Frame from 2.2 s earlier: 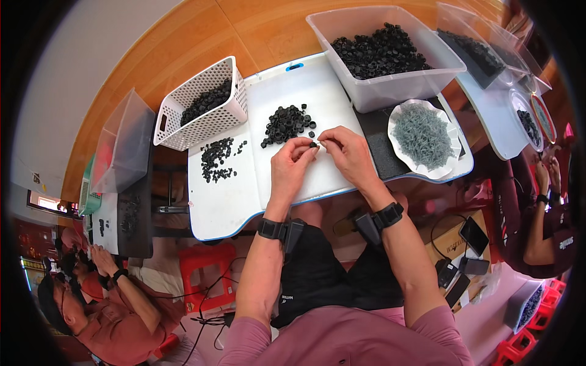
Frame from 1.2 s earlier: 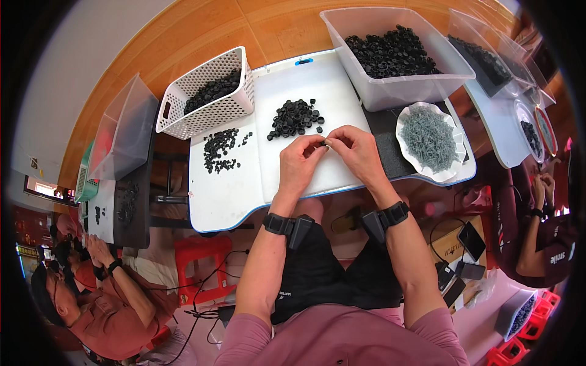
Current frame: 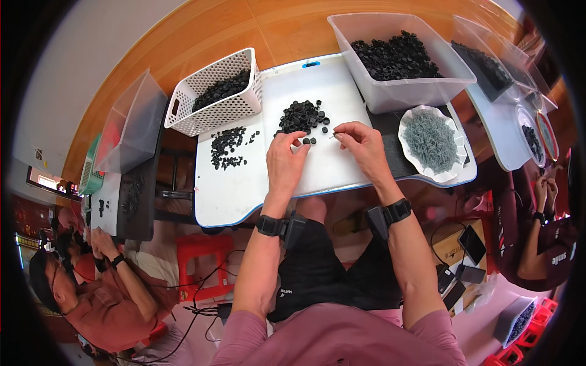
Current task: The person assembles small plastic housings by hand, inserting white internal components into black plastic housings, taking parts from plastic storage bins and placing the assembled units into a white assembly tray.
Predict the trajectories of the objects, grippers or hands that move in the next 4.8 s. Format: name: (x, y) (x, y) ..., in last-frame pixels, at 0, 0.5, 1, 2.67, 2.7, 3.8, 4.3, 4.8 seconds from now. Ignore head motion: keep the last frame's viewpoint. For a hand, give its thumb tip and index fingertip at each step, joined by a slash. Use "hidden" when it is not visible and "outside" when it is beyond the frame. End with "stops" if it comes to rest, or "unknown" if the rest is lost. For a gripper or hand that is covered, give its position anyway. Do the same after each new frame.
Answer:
black round plastic housing: (313, 141) (313, 141) (325, 145) (332, 147) (332, 146) (331, 147) (328, 147) (326, 146)
small grey plastic pin: (333, 135) (333, 136) (331, 142) (336, 145) (336, 145) (336, 149) hidden hidden
left hand: (308, 147)/(305, 134) (309, 147)/(307, 136) (324, 150)/(323, 141) (334, 152)/(327, 145) stops
right hand: (339, 135)/(336, 132) (339, 137)/(336, 132) (336, 143)/(334, 137) (339, 144)/(335, 140) (339, 144)/(336, 140) (339, 146)/(336, 142) (335, 147)/(332, 143) (335, 148)/(331, 144)

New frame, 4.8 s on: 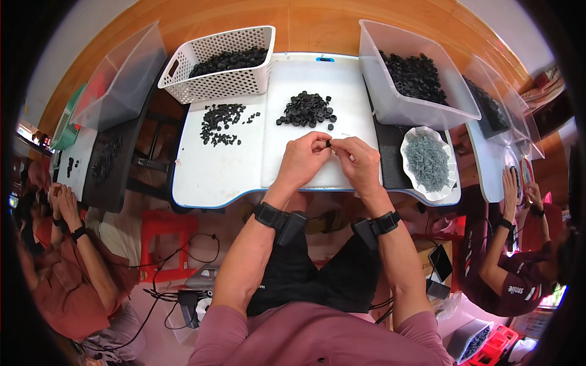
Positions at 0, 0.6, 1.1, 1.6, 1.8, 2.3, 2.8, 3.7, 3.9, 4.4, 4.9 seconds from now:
black round plastic housing: (328, 143) (327, 141) (328, 146) (313, 136) (310, 132) (312, 130) (317, 131) (314, 136) (326, 137) (333, 140) (331, 141)
small grey plastic pin: hidden (349, 138) (346, 134) hidden hidden hidden hidden (346, 135) (341, 137) (338, 139) (337, 142)
left hand: (331, 148)/(328, 139) (329, 144)/(328, 140) (325, 147)/(328, 141) (308, 133)/(316, 129) (306, 130)/(312, 126) (308, 128)/(311, 121) (317, 131)/(319, 129) (317, 143)/(313, 132) (326, 144)/(325, 136) (333, 146)/(335, 134) (335, 147)/(335, 138)
right hand: (337, 147)/(335, 142) (351, 140)/(353, 132) (349, 137)/(350, 132) (354, 130)/(356, 130) (357, 128)/(355, 122) (355, 130)/(355, 125) (352, 134)/(354, 133) (349, 135)/(349, 132) (345, 138)/(345, 134) (341, 138)/(341, 135) (341, 139)/(341, 137)

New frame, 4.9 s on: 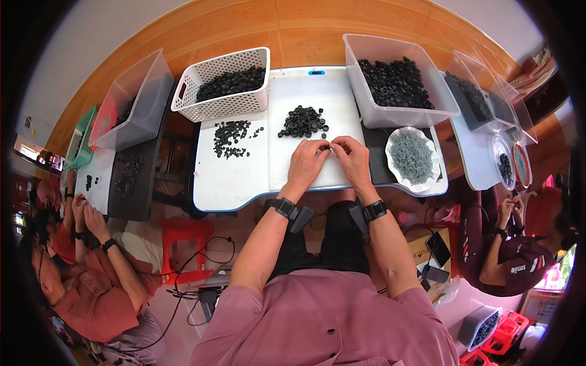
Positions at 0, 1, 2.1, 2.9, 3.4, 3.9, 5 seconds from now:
black round plastic housing: hidden hidden hidden (281, 132) (290, 134) (321, 147) (324, 148)
left hand: (329, 152)/(328, 144) (329, 151)/(327, 143) (327, 151)/(325, 143) (286, 135)/(286, 123) (298, 137)/(295, 128) (323, 153)/(321, 143) (324, 153)/(321, 143)

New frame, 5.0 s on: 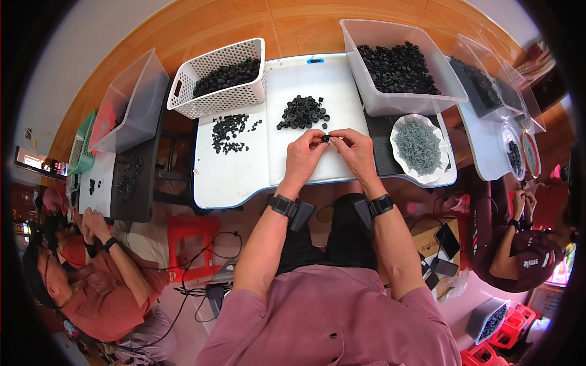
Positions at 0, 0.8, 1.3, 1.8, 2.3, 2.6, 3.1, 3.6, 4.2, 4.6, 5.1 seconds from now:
left hand: (326, 144)/(323, 134) (326, 144)/(322, 135) (328, 144)/(324, 136) (328, 143)/(324, 136) (328, 144)/(324, 137) (327, 143)/(323, 137) (325, 143)/(322, 134) (324, 140)/(323, 135) (325, 141)/(322, 135) (248, 75)/(240, 63) (313, 143)/(300, 118)

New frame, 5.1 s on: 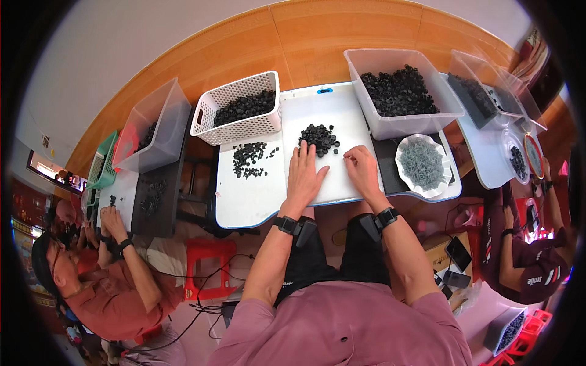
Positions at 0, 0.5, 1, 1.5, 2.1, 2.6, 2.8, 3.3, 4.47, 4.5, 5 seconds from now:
black round plastic housing: hidden hidden hidden (314, 160) (328, 170) (325, 167) (328, 170) (324, 170) (334, 172) (335, 171) (340, 164)
left hand: (324, 168)/(312, 145) (322, 171)/(315, 147) (320, 166)/(318, 152) (316, 166)/(312, 158) (328, 174)/(327, 163) (326, 172)/(325, 163) (327, 173)/(326, 164) (324, 174)/(324, 165) (334, 176)/(335, 169) (335, 176)/(335, 168) (340, 168)/(339, 160)
right hand: (348, 158)/(347, 156) (347, 159)/(346, 157) (338, 168)/(339, 166) (338, 167)/(339, 165) (334, 172)/(334, 165) (337, 169)/(339, 163) (338, 168)/(340, 164) (347, 174)/(348, 173) (431, 159)/(429, 154) (431, 159)/(429, 153) (435, 156)/(432, 150)

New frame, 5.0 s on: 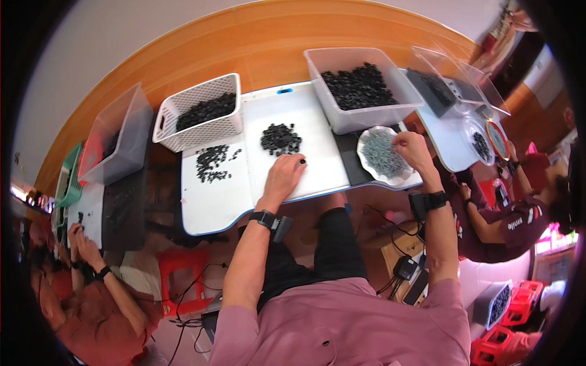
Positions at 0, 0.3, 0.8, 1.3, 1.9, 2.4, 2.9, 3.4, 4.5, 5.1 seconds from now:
black round plastic housing: (303, 162) (294, 158) (293, 156) (296, 158) (292, 154) (297, 154) (292, 151) (291, 158) (282, 161) (282, 161)
bunch of grey plastic pins: hidden (393, 144) (395, 143) (317, 152) (306, 152) stops
left hand: (303, 165)/(302, 157) (297, 162)/(294, 154) (296, 160)/(292, 152) (300, 162)/(296, 152) (296, 157)/(292, 149) (296, 159)/(294, 151) (293, 155)/(289, 148) (292, 162)/(287, 154) (277, 165)/(275, 155) (271, 165)/(268, 156)
right hand: (397, 147)/(394, 142) (398, 148)/(396, 142) (400, 146)/(399, 140) (321, 153)/(319, 148) (320, 151)/(316, 144) outside outside (318, 160)/(320, 156) (314, 153)/(313, 150) (313, 154)/(312, 151)

